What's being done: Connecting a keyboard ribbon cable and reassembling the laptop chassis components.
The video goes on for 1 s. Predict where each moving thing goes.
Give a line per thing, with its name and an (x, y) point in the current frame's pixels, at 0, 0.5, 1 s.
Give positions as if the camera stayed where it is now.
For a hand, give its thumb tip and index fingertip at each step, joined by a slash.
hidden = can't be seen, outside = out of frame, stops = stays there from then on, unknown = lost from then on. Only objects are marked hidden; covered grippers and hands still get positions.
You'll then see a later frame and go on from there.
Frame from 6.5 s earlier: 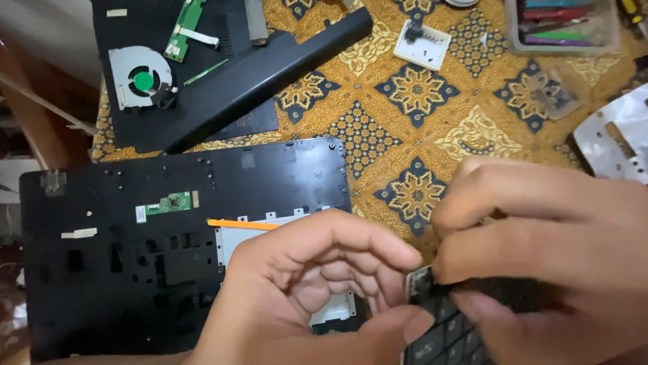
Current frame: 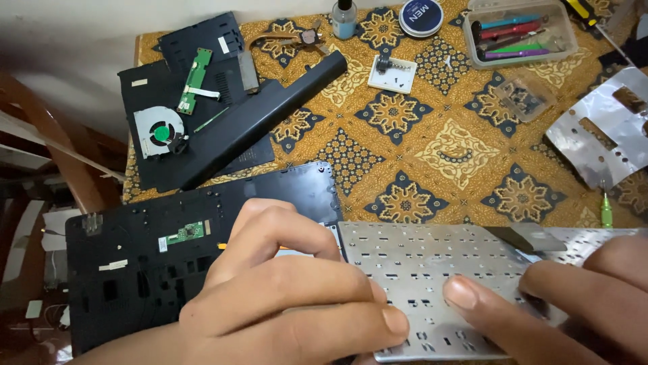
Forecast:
black laptop keyboard with silver backing: (496, 289) (483, 289) (498, 289)
left hand: (379, 335)/(410, 310) (344, 346)/(406, 335) (342, 352)/(414, 344)

